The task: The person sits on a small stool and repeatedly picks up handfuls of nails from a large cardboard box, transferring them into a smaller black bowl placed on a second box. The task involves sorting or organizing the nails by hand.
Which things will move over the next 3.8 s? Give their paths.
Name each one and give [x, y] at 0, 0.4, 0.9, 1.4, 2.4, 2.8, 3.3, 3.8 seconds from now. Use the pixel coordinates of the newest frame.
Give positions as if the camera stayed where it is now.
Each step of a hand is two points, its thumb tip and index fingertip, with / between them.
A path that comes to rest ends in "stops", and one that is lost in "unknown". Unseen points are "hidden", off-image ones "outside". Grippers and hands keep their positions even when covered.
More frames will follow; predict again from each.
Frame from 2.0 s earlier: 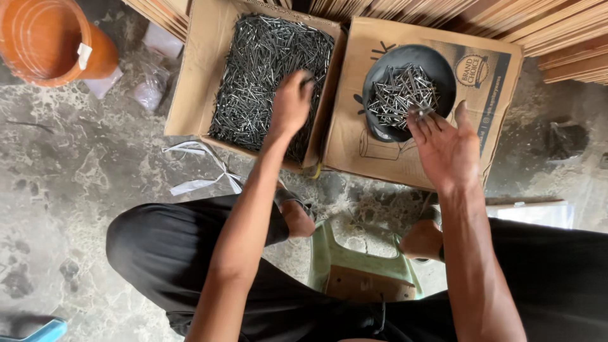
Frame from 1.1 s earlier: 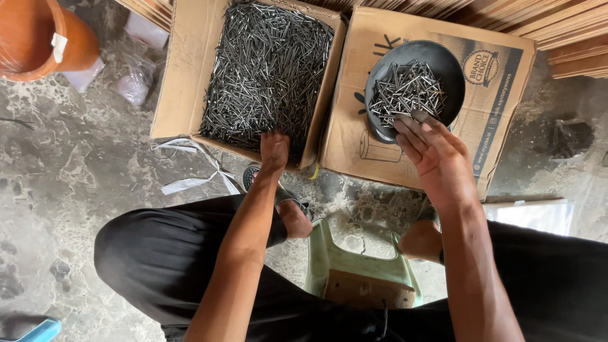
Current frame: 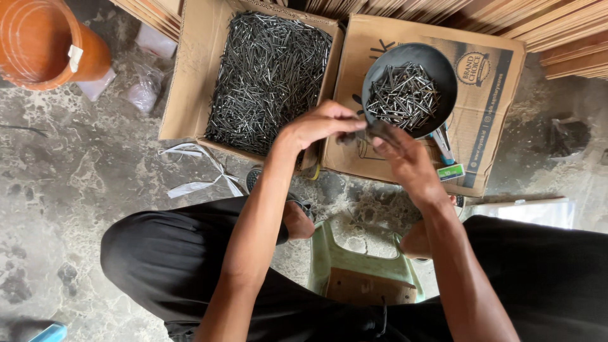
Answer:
small bunch of nails: [365, 127] [382, 133] hidden hidden hidden hidden hidden hidden
small bunch of nails: hidden hidden hidden hidden hidden hidden [281, 115] [383, 127]
left hand: [362, 127]/[362, 133] [386, 128]/[390, 124] [292, 116]/[290, 111] [295, 151]/[294, 144] [306, 142]/[308, 136] [305, 138]/[308, 136] [279, 109]/[282, 108] [386, 121]/[385, 112]
right hand: [373, 140]/[373, 124] [377, 143]/[375, 139] [410, 126]/[404, 128] [402, 130]/[397, 117] [397, 132]/[391, 121] [394, 131]/[389, 121] [384, 136]/[382, 125] [380, 136]/[379, 131]

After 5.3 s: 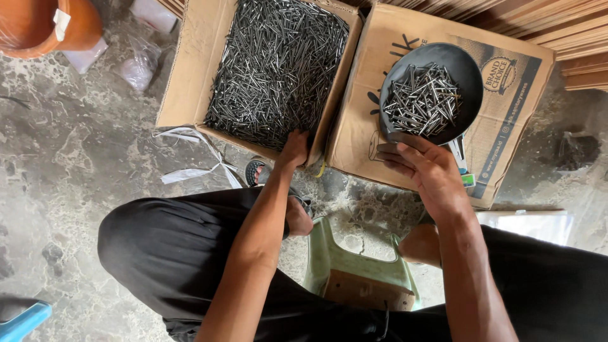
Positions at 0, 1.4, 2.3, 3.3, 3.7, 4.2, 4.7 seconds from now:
left hand: [305, 144]/[308, 135] [390, 133]/[393, 123] [292, 125]/[290, 118] [306, 142]/[303, 138] [309, 145]/[308, 142] [308, 140]/[307, 137] [290, 121]/[290, 118]
right hand: [397, 146]/[390, 136] [379, 160]/[392, 131] [428, 133]/[417, 129] [390, 145]/[382, 138] [392, 147]/[383, 140] [394, 148]/[385, 139] [390, 154]/[382, 145]

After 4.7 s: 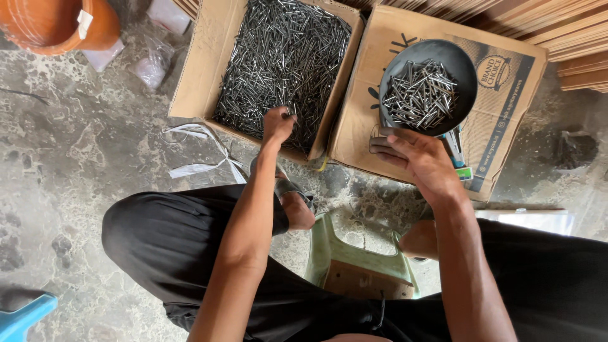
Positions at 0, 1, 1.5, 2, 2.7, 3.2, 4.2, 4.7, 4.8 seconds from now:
small bunch of nails: [290, 117] [323, 115] [399, 122] hidden hidden hidden hidden hidden hidden
small bunch of nails: hidden hidden hidden hidden hidden hidden [276, 117] [293, 114] [308, 111]
left hand: [294, 116]/[294, 114] [325, 111]/[327, 108] [402, 126]/[408, 116] [304, 84]/[303, 78] [283, 132]/[288, 122] [282, 132]/[284, 123] [281, 118]/[284, 117] [289, 111]/[290, 106] [302, 104]/[302, 100]
right hand: [387, 138]/[380, 132] [382, 141]/[378, 128] [392, 133]/[387, 132] [436, 114]/[412, 119] [389, 127]/[378, 124] [386, 129]/[376, 125] [389, 128]/[379, 124] [388, 132]/[378, 126] [386, 131]/[377, 126]

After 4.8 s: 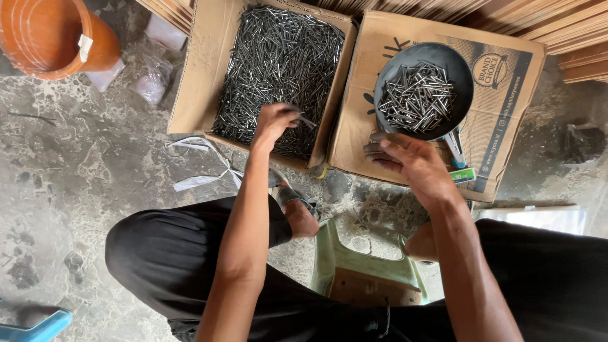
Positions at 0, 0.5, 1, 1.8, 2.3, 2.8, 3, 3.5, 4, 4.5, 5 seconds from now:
small bunch of nails: [305, 121] [380, 131] [413, 117] hidden hidden hidden hidden hidden hidden hidden hidden
left hand: [299, 115]/[299, 110] [375, 129]/[384, 118] [390, 110]/[394, 103] [319, 96]/[319, 90] [260, 142]/[269, 137] [260, 133]/[268, 132] [264, 130]/[271, 131] [261, 130]/[265, 135] [288, 106]/[288, 105] [291, 103]/[292, 99] [294, 100]/[295, 95]
right hand: [381, 140]/[373, 134] [378, 145]/[376, 142] [433, 112]/[425, 111] [437, 113]/[415, 112] [395, 127]/[383, 119] [392, 127]/[382, 118] [395, 128]/[384, 117] [397, 128]/[387, 118] [397, 127]/[387, 118] [393, 132]/[384, 124] [387, 135]/[381, 126]

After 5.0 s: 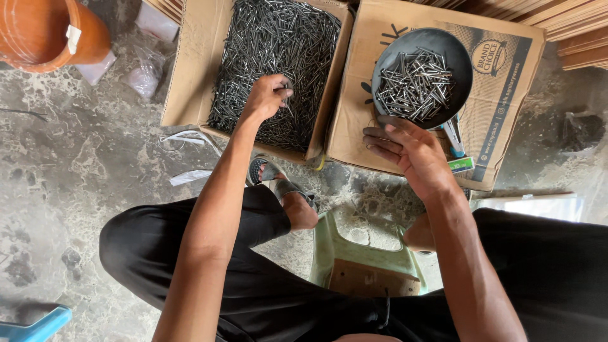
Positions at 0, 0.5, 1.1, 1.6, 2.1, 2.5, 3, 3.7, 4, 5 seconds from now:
small bunch of nails: [287, 93] [337, 113] [385, 120] hidden hidden hidden hidden hidden hidden hidden
left hand: [291, 93]/[292, 88] [343, 114]/[350, 105] [390, 124]/[391, 111] [282, 98]/[281, 91] [278, 134]/[288, 124] [287, 126]/[289, 127] [290, 123]/[289, 123] [289, 140]/[288, 143] [291, 142]/[289, 147] [290, 107]/[289, 108]
right hand: [387, 127]/[381, 118] [369, 133]/[371, 110] [379, 129]/[373, 133] [419, 111]/[405, 116] [395, 117]/[385, 108] [396, 119]/[388, 112] [397, 121]/[388, 115] [393, 122]/[384, 116] [396, 122]/[386, 116] [388, 129]/[381, 121]

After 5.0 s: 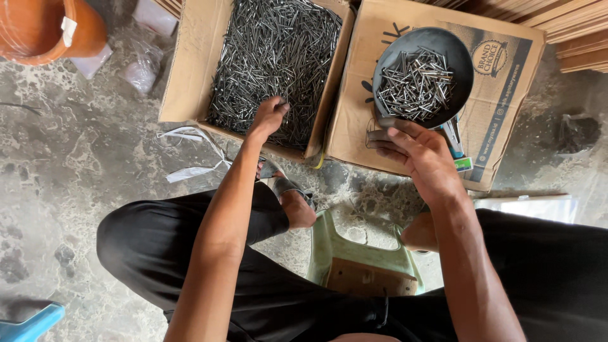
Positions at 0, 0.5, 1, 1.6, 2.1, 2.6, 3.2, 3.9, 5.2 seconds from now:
small bunch of nails: [283, 105] [403, 115] [404, 129] hidden hidden hidden hidden hidden hidden
left hand: [290, 106]/[289, 107] [386, 130]/[397, 126] [387, 139]/[409, 123] [340, 87]/[343, 86] [284, 134]/[288, 125] [294, 141]/[295, 137] [295, 131]/[294, 129] [389, 131]/[403, 116] [288, 141]/[293, 135]
right hand: [389, 130]/[382, 123] [430, 108]/[401, 101] [412, 120]/[397, 119] [470, 99]/[423, 100] [420, 106]/[400, 103] [406, 115]/[389, 108] [404, 117]/[389, 109] [406, 115]/[385, 116] [416, 111]/[388, 107]

